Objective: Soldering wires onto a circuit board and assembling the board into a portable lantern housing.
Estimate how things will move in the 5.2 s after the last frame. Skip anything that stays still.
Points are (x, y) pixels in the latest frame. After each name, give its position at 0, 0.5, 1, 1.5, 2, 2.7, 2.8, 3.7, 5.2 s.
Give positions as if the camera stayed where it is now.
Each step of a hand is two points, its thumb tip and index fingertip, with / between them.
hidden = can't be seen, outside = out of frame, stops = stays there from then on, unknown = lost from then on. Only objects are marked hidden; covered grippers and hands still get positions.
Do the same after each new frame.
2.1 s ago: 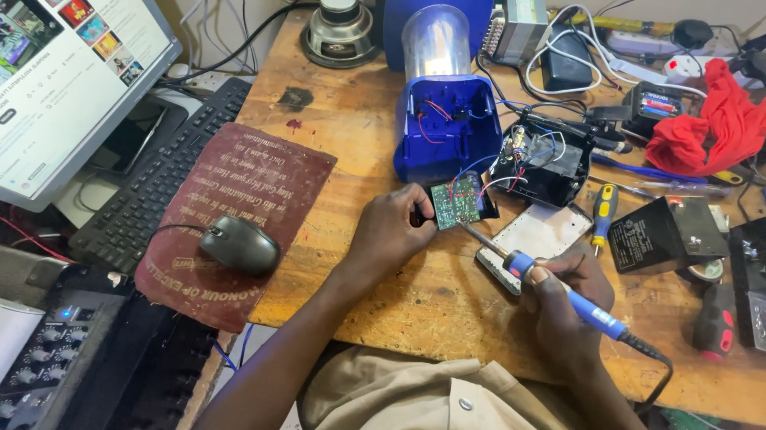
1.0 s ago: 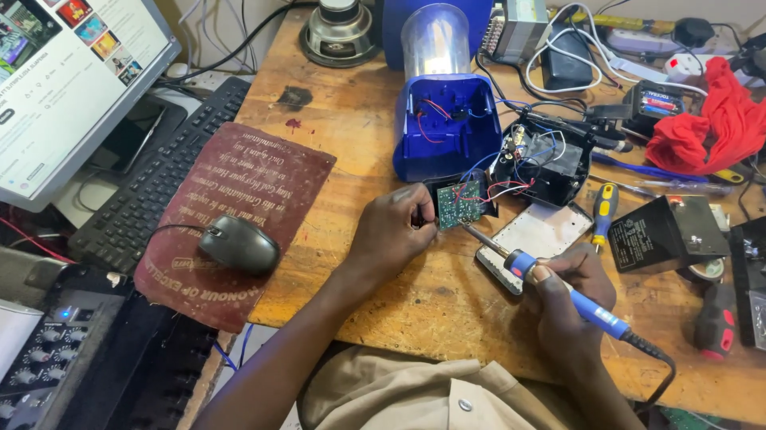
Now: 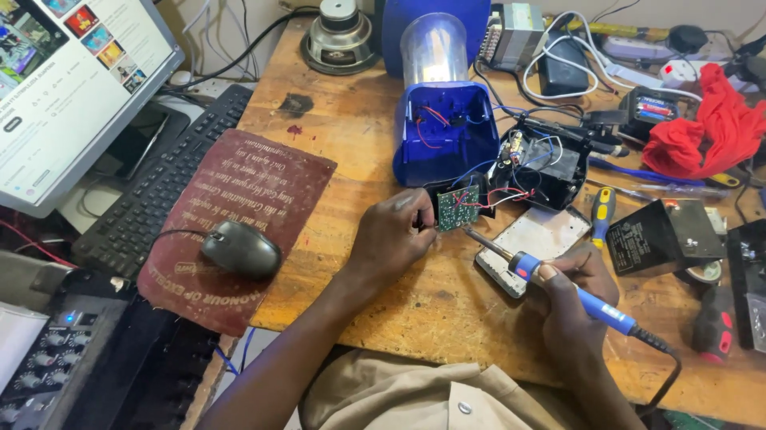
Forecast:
blue soldering iron: (567, 291) (564, 290) (565, 287) (568, 287) (563, 298) (548, 300) (529, 296) (531, 291) (537, 303)
green circuit board in black cover: (458, 208) (458, 208) (456, 207) (454, 205) (434, 188) (442, 193) stops
left hand: (425, 230)/(424, 225) (426, 229)/(424, 228) (425, 230)/(422, 228) (424, 227)/(422, 228) (412, 209)/(410, 204) (413, 214)/(418, 206) stops
right hand: (547, 267)/(553, 275) (543, 266)/(548, 273) (541, 262)/(546, 270) (543, 264)/(550, 272) (543, 278)/(549, 279) (529, 283)/(535, 280) (508, 286)/(519, 281) (509, 276)/(518, 273) (514, 285)/(521, 285)

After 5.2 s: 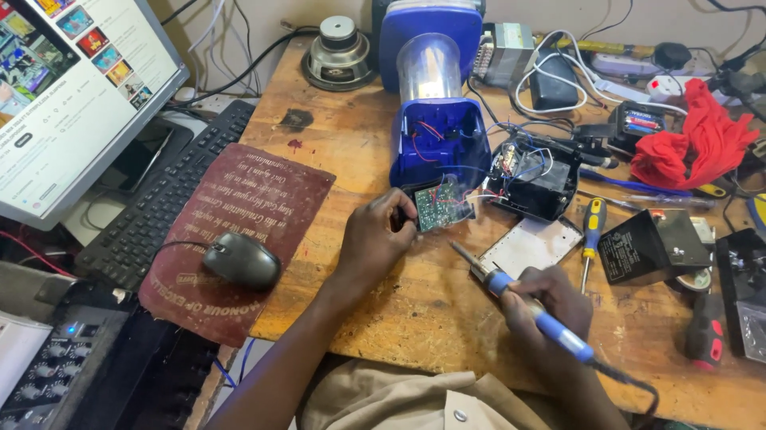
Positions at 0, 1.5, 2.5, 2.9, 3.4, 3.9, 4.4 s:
blue soldering iron: (531, 311) (537, 293) (585, 301) (588, 301) (599, 300) (656, 300) outside
green circuit board in black cover: (438, 205) (445, 212) (439, 215) (442, 213) (442, 211) (447, 218) (453, 218)
left hand: (409, 224)/(413, 221) (416, 230)/(421, 230) (414, 225)/(414, 226) (420, 229)/(418, 225) (421, 229)/(418, 231) (430, 242)/(422, 239) (449, 243)/(422, 210)
right hand: (508, 293)/(515, 293) (516, 271)/(522, 281) (570, 287)/(585, 281) (566, 289)/(587, 282) (572, 290)/(597, 282) (623, 290)/(654, 279) outside

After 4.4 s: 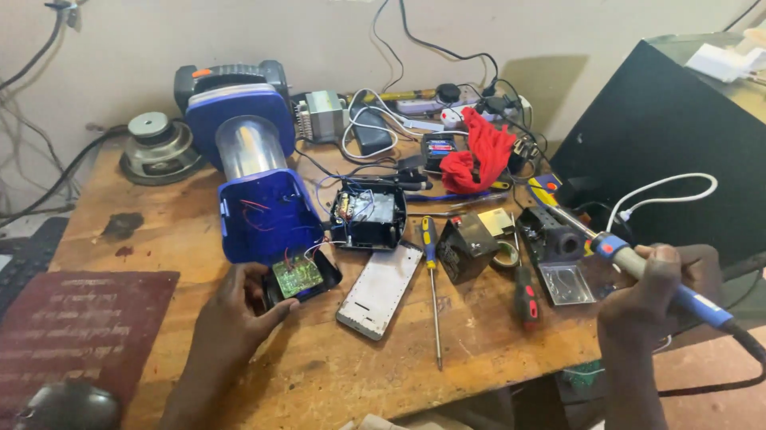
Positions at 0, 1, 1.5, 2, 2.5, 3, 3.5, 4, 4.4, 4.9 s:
blue soldering iron: (646, 270) (600, 269) (590, 279) stops
green circuit board in black cover: (297, 276) (295, 277) (296, 276) (297, 278) (306, 284) (303, 287) (308, 287) stops
left hand: (297, 302)/(267, 278) (292, 300)/(271, 262) (294, 299)/(270, 262) (294, 298)/(270, 261) (301, 309)/(279, 273) (296, 320)/(267, 273) (294, 324)/(267, 277) (287, 328)/(263, 278) (290, 323)/(269, 275) (295, 308)/(275, 268)
right hand: (667, 252)/(646, 260) (590, 254)/(582, 253) (569, 248)/(549, 261) (477, 249)/(473, 245) (371, 292)/(371, 265) (324, 326)/(303, 274) (324, 310)/(320, 265) (318, 320)/(312, 265) (316, 312)/(316, 260) (394, 106)/(382, 108)

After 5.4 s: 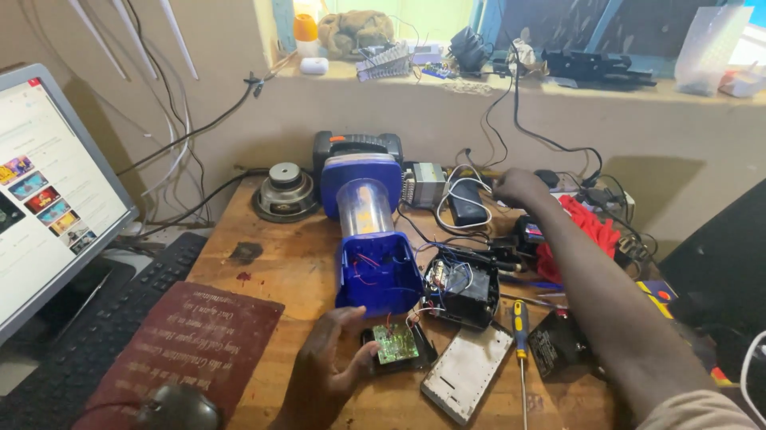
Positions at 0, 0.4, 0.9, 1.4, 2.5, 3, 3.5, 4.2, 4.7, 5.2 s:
short black cable: hidden (494, 232) (425, 253) (394, 263) (461, 282) (459, 278) (441, 267) (438, 262) (421, 256) (427, 283)
black-handled pliers: (491, 260) (491, 260) (491, 260) (491, 260) (491, 260) (496, 245) (502, 225) (531, 216) (459, 291) (451, 292)
left hand: (373, 345)/(363, 313) (378, 287)/(364, 254) (392, 247)/(400, 235) (343, 222)/(354, 214) (455, 290)/(450, 291) (459, 292)/(455, 285) (438, 278)/(437, 272) (435, 273)/(434, 266) (419, 266)/(415, 266) (432, 286)/(432, 282)
right hand: (492, 186)/(505, 203) (487, 215)/(480, 224) (454, 283)/(448, 280) (447, 304)/(431, 310) (623, 343)/(619, 341) (504, 276)/(495, 260) (513, 253)/(529, 242) (527, 257)/(511, 210) (462, 337)/(458, 278) (455, 332)/(469, 266)

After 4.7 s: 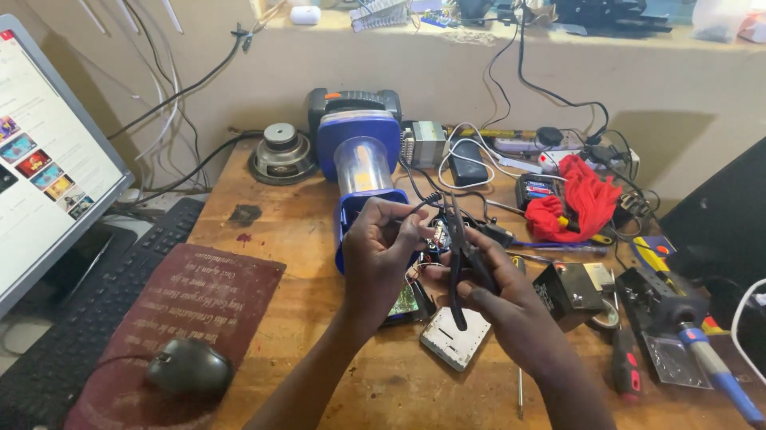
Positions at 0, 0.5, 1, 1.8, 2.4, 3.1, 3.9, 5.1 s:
short black cable: (420, 207) (426, 235) (447, 244) (455, 249) (453, 249) (416, 238) (390, 248) (429, 256)
black-handled pliers: (458, 242) (450, 244) (460, 251) (473, 251) (511, 219) (505, 218) stops
left hand: (418, 216)/(414, 217) (432, 237)/(432, 234) (446, 251)/(446, 241) (456, 263)/(454, 245) (446, 253)/(450, 247) (414, 222)/(427, 217) (369, 204)/(381, 198) (431, 260)/(417, 270)
right hand: (461, 286)/(458, 230) (454, 282)/(469, 218) (445, 277)/(462, 218) (455, 271)/(491, 206) (492, 226)/(514, 198) (494, 197)/(510, 203) (404, 297)/(405, 308) (439, 271)/(432, 275)

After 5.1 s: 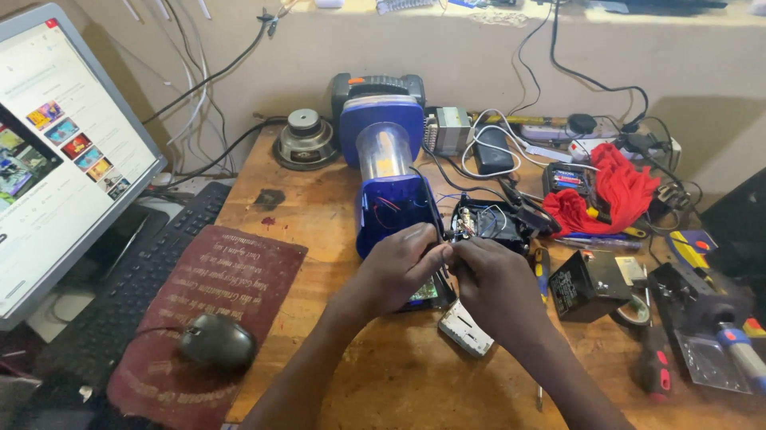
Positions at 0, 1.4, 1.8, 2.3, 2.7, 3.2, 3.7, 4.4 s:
blue soldering iron: (744, 357) (744, 357) (744, 357) (744, 357) (744, 357) (744, 357) (744, 357) outside
short black cable: (449, 244) (453, 255) (475, 264) hidden hidden hidden hidden hidden
thin colored wires: hidden (487, 184) (509, 128) (525, 125) (437, 217) (450, 234) (544, 283) (560, 277)
left hand: (451, 248)/(436, 258) (443, 280)/(419, 293) (445, 276)/(427, 285) (440, 223)/(437, 211) (446, 225)/(453, 209) (456, 228)/(482, 237) (529, 291)/(543, 287) (552, 278)/(546, 286)
right hand: (458, 259)/(451, 263) (525, 122)/(511, 125) (521, 131)/(501, 128) (546, 136)/(528, 130) (467, 230)/(454, 216) (466, 289)/(455, 286) outside outside/(744, 345)

